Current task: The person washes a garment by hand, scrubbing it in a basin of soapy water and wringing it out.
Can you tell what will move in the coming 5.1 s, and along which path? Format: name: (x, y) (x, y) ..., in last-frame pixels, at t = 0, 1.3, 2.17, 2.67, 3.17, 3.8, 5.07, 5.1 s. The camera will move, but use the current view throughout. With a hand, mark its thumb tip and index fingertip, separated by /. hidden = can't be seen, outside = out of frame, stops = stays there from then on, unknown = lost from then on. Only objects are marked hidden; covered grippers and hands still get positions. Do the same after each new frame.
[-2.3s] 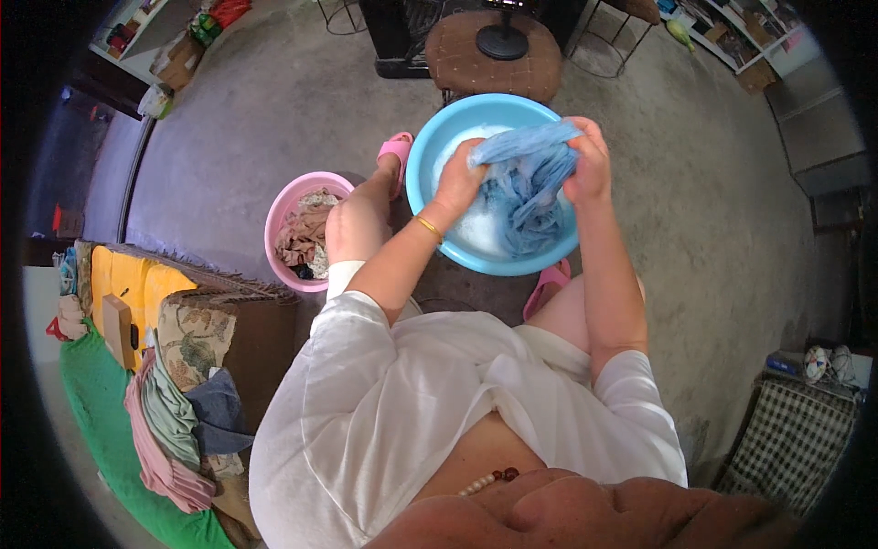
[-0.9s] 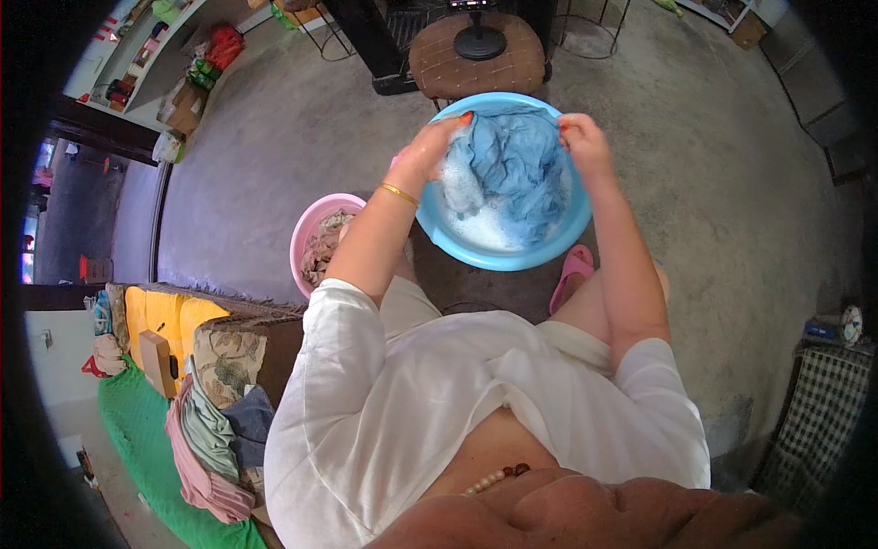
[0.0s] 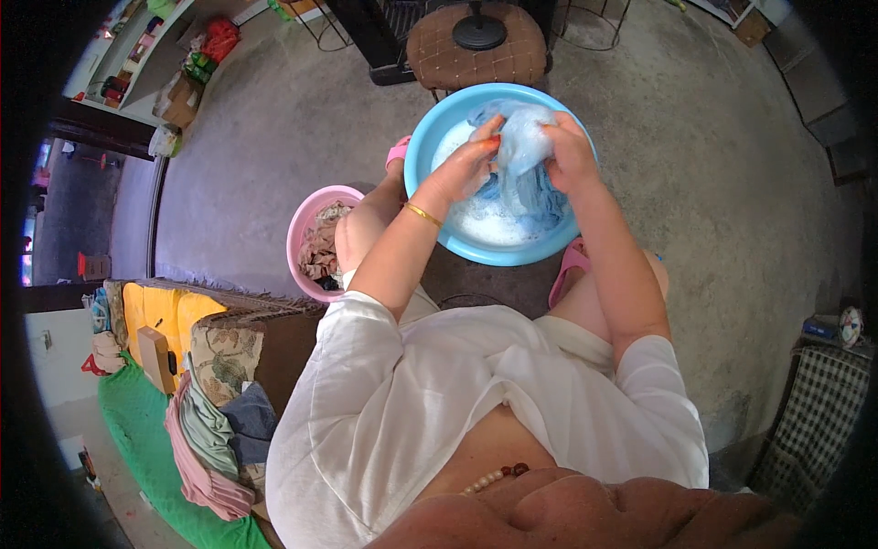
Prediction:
light blue garment: (523, 167) (517, 161) (495, 91) (532, 80) (514, 97) (512, 203) (495, 156) (506, 161)
left hand: (499, 141)/(507, 124) (439, 153)/(454, 144) (402, 64)/(395, 61) unknown
right hand: (539, 124)/(532, 112) (588, 120)/(603, 104) outside unknown

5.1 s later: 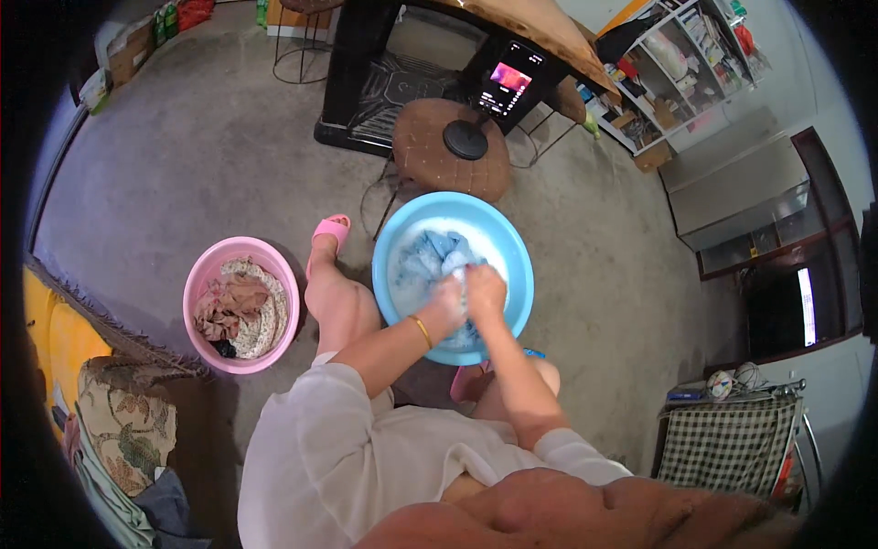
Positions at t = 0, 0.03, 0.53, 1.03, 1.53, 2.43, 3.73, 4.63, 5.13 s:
light blue garment: (446, 261) (453, 267) (455, 269) (450, 270) (474, 285) (447, 279) (456, 277) (447, 267) (466, 279)
left hand: (459, 271)/(475, 273) (459, 273)/(476, 273) (457, 275)/(466, 274) (458, 273)/(467, 275) (466, 253)/(478, 246) (455, 253)/(471, 256) (461, 248)/(471, 248) (456, 260)/(472, 259) (463, 256)/(479, 256)
right hand: (472, 271)/(472, 280) (479, 264)/(480, 275) (492, 254)/(487, 265) (487, 255)/(483, 269) (501, 261)/(487, 259) (459, 288)/(463, 283) (488, 283)/(486, 273) (462, 282)/(465, 286) (494, 274)/(474, 282)

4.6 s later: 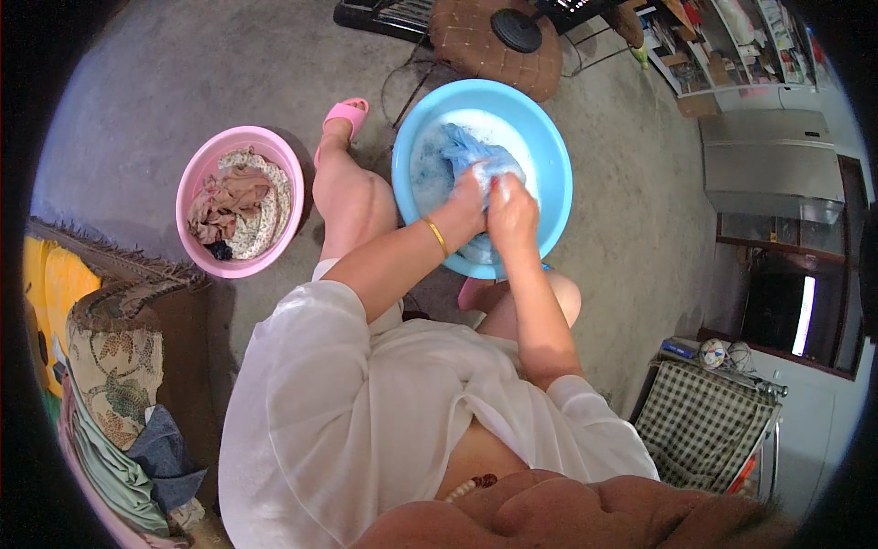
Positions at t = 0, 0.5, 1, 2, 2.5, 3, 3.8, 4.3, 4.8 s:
light blue garment: (480, 165) (500, 182) (522, 187) (488, 174) (501, 166) (481, 167) (528, 170) (489, 164) (497, 162)
left hand: (491, 158)/(509, 160) (502, 155)/(520, 158) (529, 199)/(550, 204) (479, 143)/(496, 143) (469, 128)/(475, 127) (468, 127)/(484, 125) (509, 191)/(526, 190) (475, 134)/(493, 130) (493, 149)/(521, 158)
right hand: (496, 185)/(498, 189) (531, 181)/(506, 186) (564, 153)/(556, 145) (495, 197)/(503, 162) (597, 155)/(597, 144) (521, 244)/(517, 229) (595, 137)/(597, 130) (582, 161)/(593, 138) (517, 181)/(525, 155)

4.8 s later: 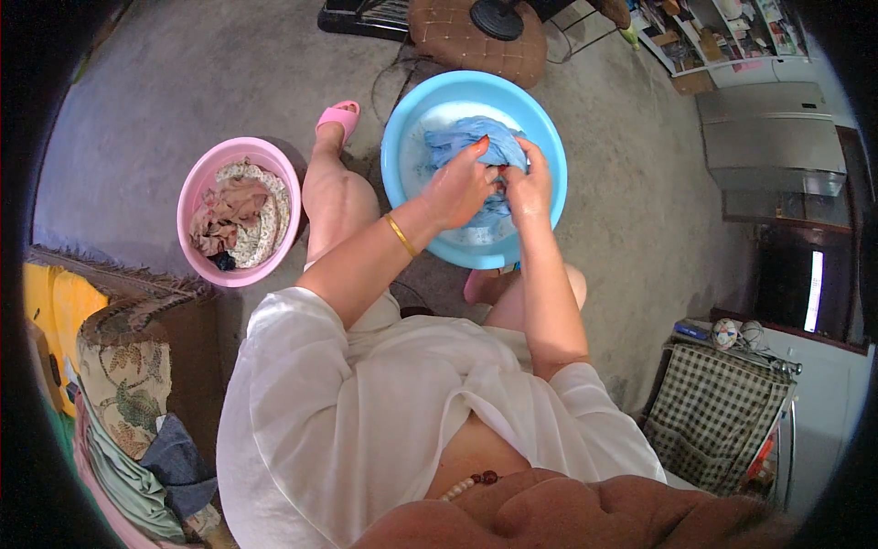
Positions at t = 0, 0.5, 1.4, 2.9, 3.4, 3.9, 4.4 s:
light blue garment: (487, 151) (485, 166) (495, 179) (493, 180) (477, 182) (484, 187) (493, 185)
left hand: (480, 138)/(511, 145) (474, 138)/(504, 144) (504, 158)/(515, 153) (481, 135)/(507, 138) (480, 143)/(504, 149) (487, 161)/(503, 159) (501, 168)/(510, 163)
right hand: (509, 168)/(516, 142) (476, 211)/(466, 198) (522, 172)/(522, 169) (510, 142)/(508, 144) (495, 184)/(488, 174) (505, 152)/(508, 154) (537, 157)/(526, 140)

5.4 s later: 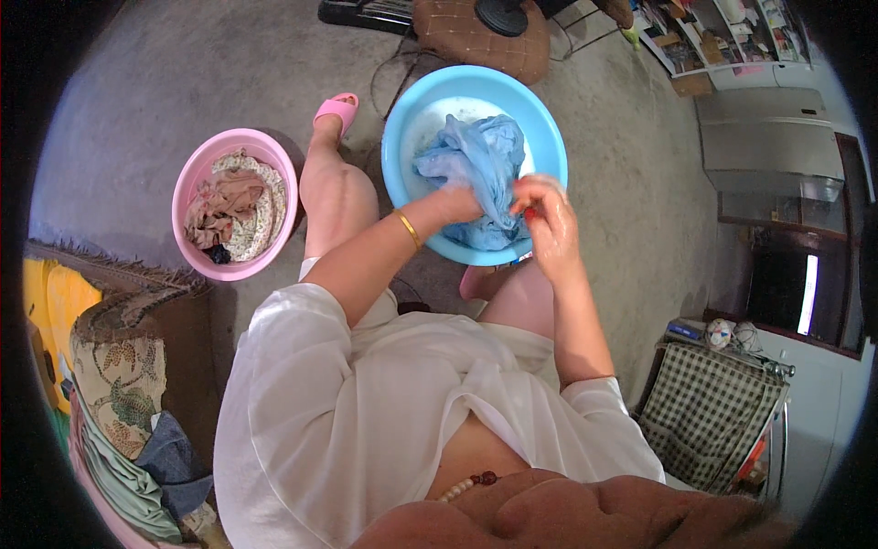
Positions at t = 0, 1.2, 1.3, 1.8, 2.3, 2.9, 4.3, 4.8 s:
light blue garment: (480, 167) (476, 179) (481, 179) (493, 173) (481, 178) (473, 169) (454, 171) (450, 169)
left hand: (495, 210)/(501, 187) (489, 199)/(503, 180) (505, 217)/(513, 190) (510, 223)/(517, 189) (511, 222)/(518, 187) (488, 188)/(488, 166) (461, 186)/(463, 159) (459, 181)/(462, 157)
right hand: (524, 220)/(518, 202) (505, 190)/(483, 168) (525, 166)/(509, 142) (606, 134)/(606, 124) (538, 174)/(519, 158) (540, 260)/(530, 248) (517, 210)/(517, 187) (509, 193)/(508, 186)

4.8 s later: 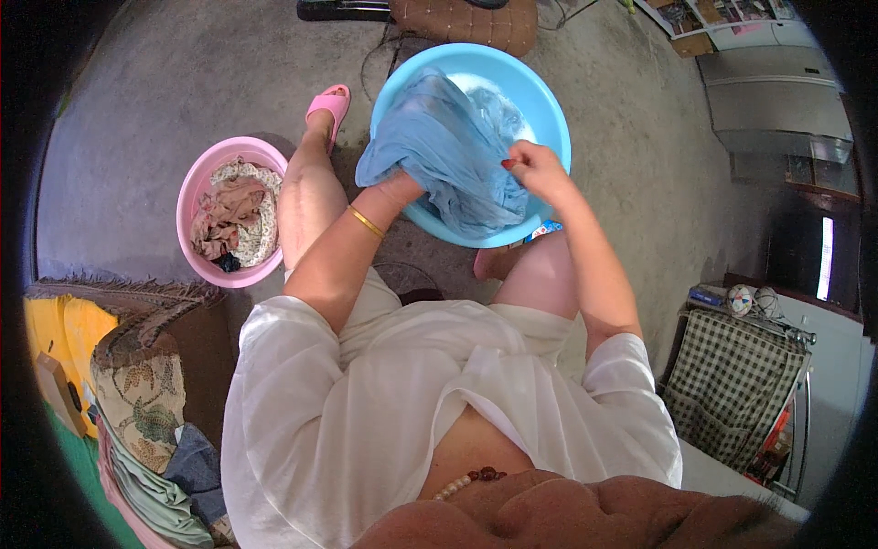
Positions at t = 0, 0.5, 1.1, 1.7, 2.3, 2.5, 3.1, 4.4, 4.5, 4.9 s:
light blue garment: (444, 151) (462, 145) (445, 149) (429, 135) (465, 137) (468, 132) (461, 135) (432, 129) (434, 126) (444, 131)
left hand: (453, 163)/(454, 138) (446, 155)/(444, 131) (455, 148)/(456, 125) (441, 120)/(437, 104) (444, 152)/(449, 133) (444, 152)/(450, 135) (463, 140)/(472, 123) (405, 93)/(434, 89) (405, 91)/(434, 87) (425, 95)/(451, 88)
right hand: (509, 169)/(507, 162) (561, 135)/(562, 126) (507, 218)/(494, 202) (464, 192)/(456, 167) (557, 153)/(571, 127) (552, 129)/(560, 112) (504, 77)/(508, 72) (495, 162)/(487, 149) (517, 155)/(508, 143) (537, 151)/(524, 145)

